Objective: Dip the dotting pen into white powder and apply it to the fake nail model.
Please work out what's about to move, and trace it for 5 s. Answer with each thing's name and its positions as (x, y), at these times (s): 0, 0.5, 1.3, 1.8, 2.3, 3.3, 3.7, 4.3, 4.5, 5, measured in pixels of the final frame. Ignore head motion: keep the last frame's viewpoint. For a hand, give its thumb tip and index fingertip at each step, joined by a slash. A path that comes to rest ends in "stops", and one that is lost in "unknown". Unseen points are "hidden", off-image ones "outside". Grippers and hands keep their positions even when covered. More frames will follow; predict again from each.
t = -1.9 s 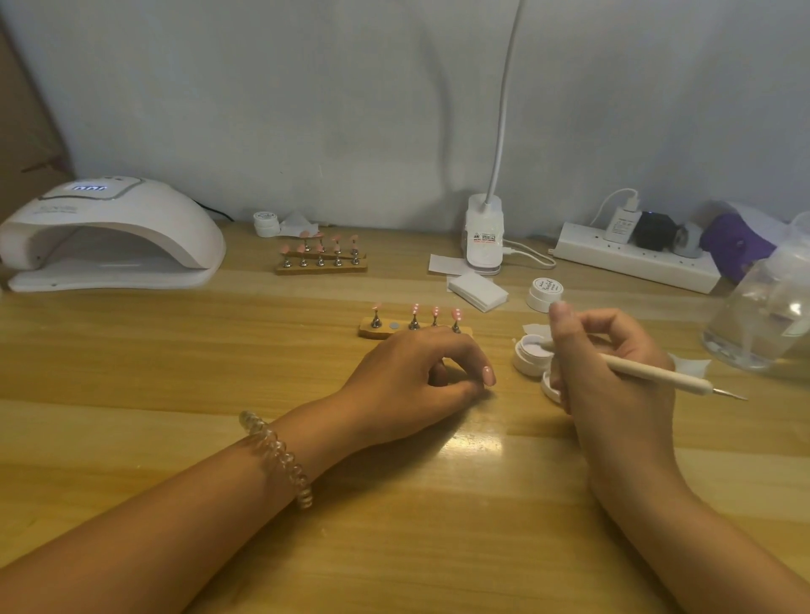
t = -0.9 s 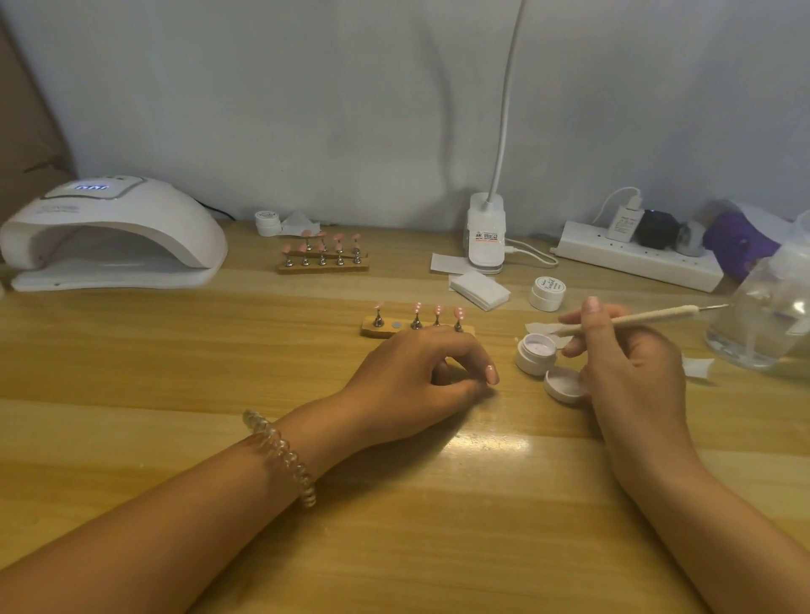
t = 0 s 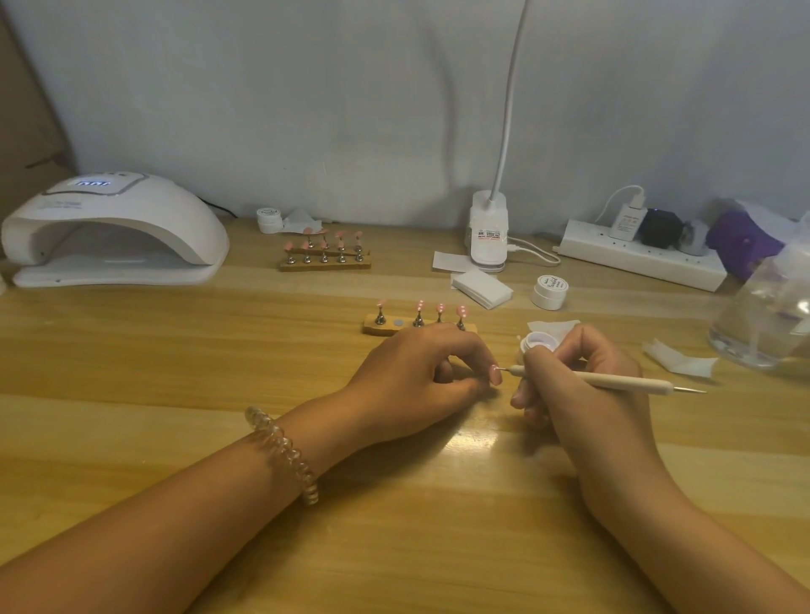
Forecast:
cream double-ended dotting pen: (599, 380) (597, 380) (653, 372) (623, 325) (662, 325) (596, 379) (596, 380) (646, 323) (626, 325) (639, 322)
right hand: (525, 352)/(541, 370) (522, 357)/(541, 373) (574, 296)/(571, 326) (581, 302)/(552, 332) (604, 289)/(580, 316) (521, 361)/(535, 374) (523, 359)/(535, 373) (590, 298)/(568, 329) (575, 304)/(557, 332) (584, 297)/(565, 325)

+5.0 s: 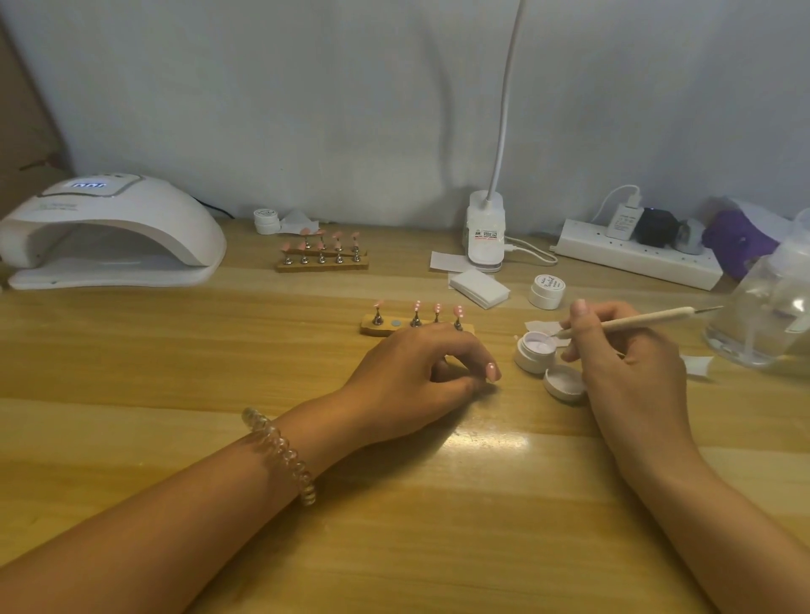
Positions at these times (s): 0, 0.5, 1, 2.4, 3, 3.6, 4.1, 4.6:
cream double-ended dotting pen: (635, 322) (593, 383) (595, 381) (596, 381) (597, 381) (602, 380) (662, 364) (626, 325)
right hand: (580, 297)/(562, 325) (517, 354)/(534, 372) (518, 357)/(540, 378) (520, 359)/(536, 377) (519, 359)/(535, 378) (523, 358)/(539, 376) (584, 291)/(578, 321) (577, 301)/(551, 334)

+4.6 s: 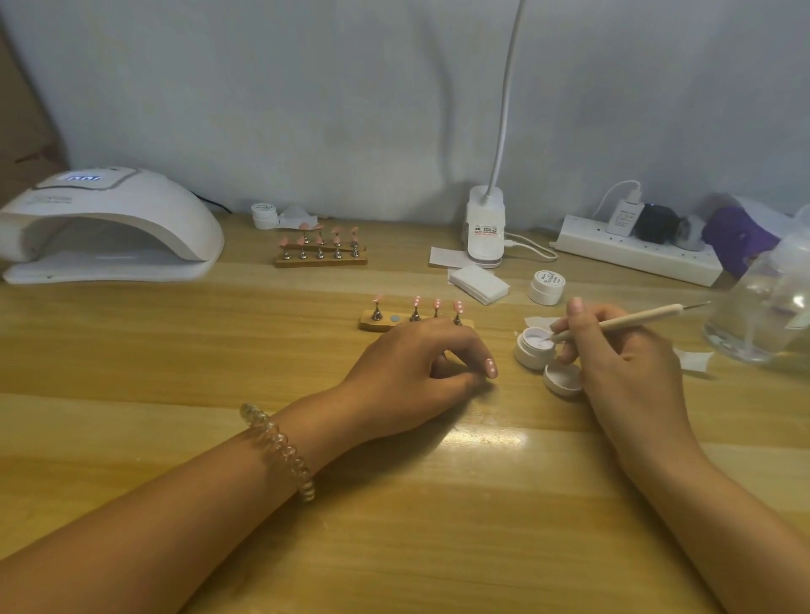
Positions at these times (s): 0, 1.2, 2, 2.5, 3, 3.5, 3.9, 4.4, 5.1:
cream double-ended dotting pen: (626, 320) (595, 377) (594, 375) (602, 376) (643, 314) (626, 324) (638, 324) (617, 373) (594, 375)
right hand: (578, 296)/(551, 329) (519, 357)/(541, 374) (519, 355)/(541, 374) (525, 348)/(544, 370) (590, 289)/(566, 318) (573, 303)/(573, 330) (588, 295)/(580, 322) (527, 335)/(547, 356) (512, 361)/(535, 374)

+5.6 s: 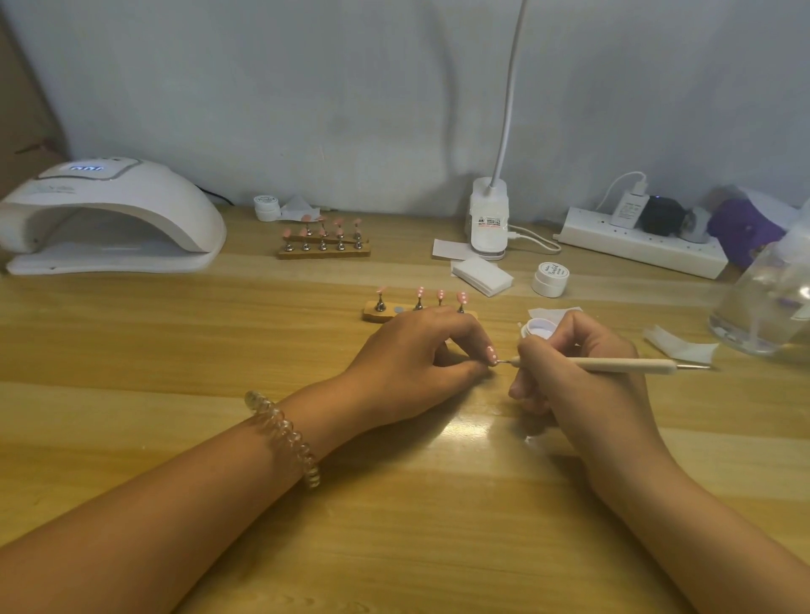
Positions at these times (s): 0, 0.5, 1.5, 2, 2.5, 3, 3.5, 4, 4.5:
cream double-ended dotting pen: (604, 365) (669, 340) (635, 317) (631, 359) (600, 368) (598, 369) (598, 368) (601, 367) (617, 365)
right hand: (518, 348)/(541, 364) (588, 276)/(575, 310) (581, 289)/(555, 314) (545, 313)/(562, 333) (520, 348)/(541, 365) (522, 348)/(542, 366) (523, 341)/(540, 359) (526, 334)/(543, 358) (543, 316)/(559, 344)

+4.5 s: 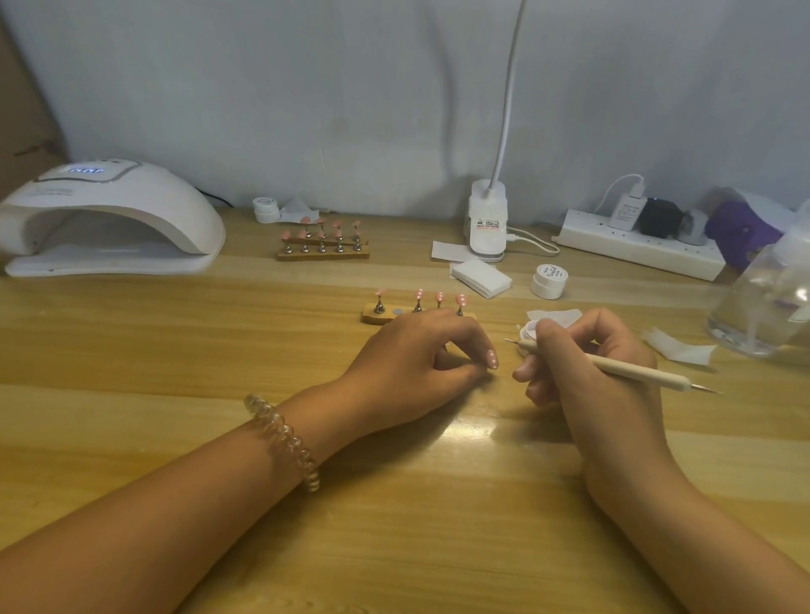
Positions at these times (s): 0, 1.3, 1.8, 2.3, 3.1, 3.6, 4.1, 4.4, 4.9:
cream double-ended dotting pen: (615, 367) (636, 355) (635, 355) (661, 340) (656, 329) (665, 328) (655, 316) (636, 319) (608, 330)
pink fake nail on metal stand: (491, 360) (400, 298) stops
pink fake nail on metal stand: (378, 303) (378, 303) (378, 303) (379, 297) (413, 307) (481, 367) (482, 364) stops
left hand: (482, 369)/(491, 366) (403, 303)/(404, 299) (397, 299)/(388, 293) (388, 306)/(390, 300) (416, 316)/(415, 315) (487, 376)/(485, 371) (488, 373)/(490, 368) stops
right hand: (541, 318)/(557, 346) (572, 303)/(580, 333) (571, 303)/(581, 332) (602, 273)/(587, 313) (612, 285)/(589, 309) (616, 282)/(602, 305) (618, 273)/(607, 296) (594, 278)/(587, 298) (568, 293)/(571, 305)

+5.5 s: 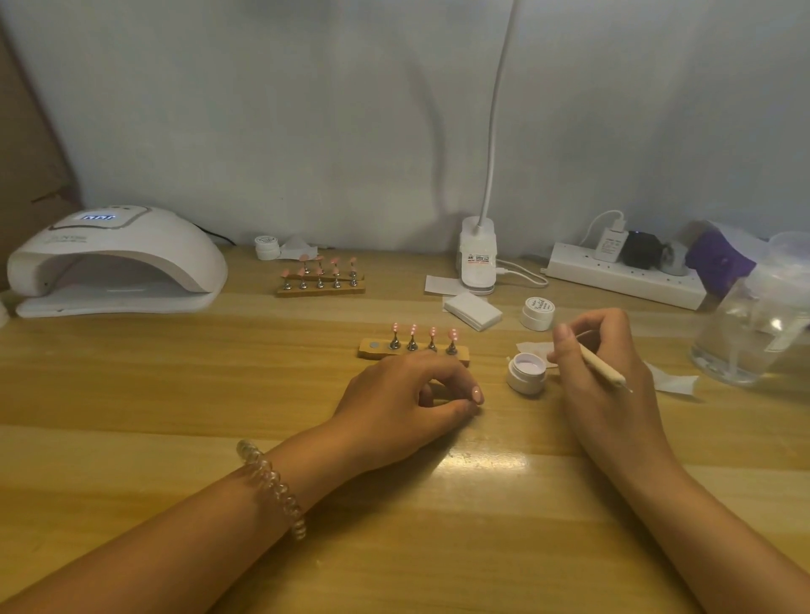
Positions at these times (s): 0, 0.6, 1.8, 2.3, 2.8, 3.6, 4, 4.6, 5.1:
cream double-ended dotting pen: (599, 363) (617, 359) (606, 364) (605, 364) (611, 368) (586, 394) (587, 394) (594, 394) (625, 367)
left hand: (478, 405)/(480, 399) (479, 405)/(482, 398) (478, 406)/(483, 400) (478, 406)/(483, 400) (475, 399)/(483, 397) (489, 416)/(492, 410) stops
right hand: (559, 324)/(564, 332) (566, 333)/(575, 355) (552, 342)/(566, 360) (554, 345)/(567, 361) (561, 329)/(550, 342) (513, 368)/(535, 397) (514, 372)/(539, 396) (521, 367)/(545, 394) (555, 329)/(572, 347)

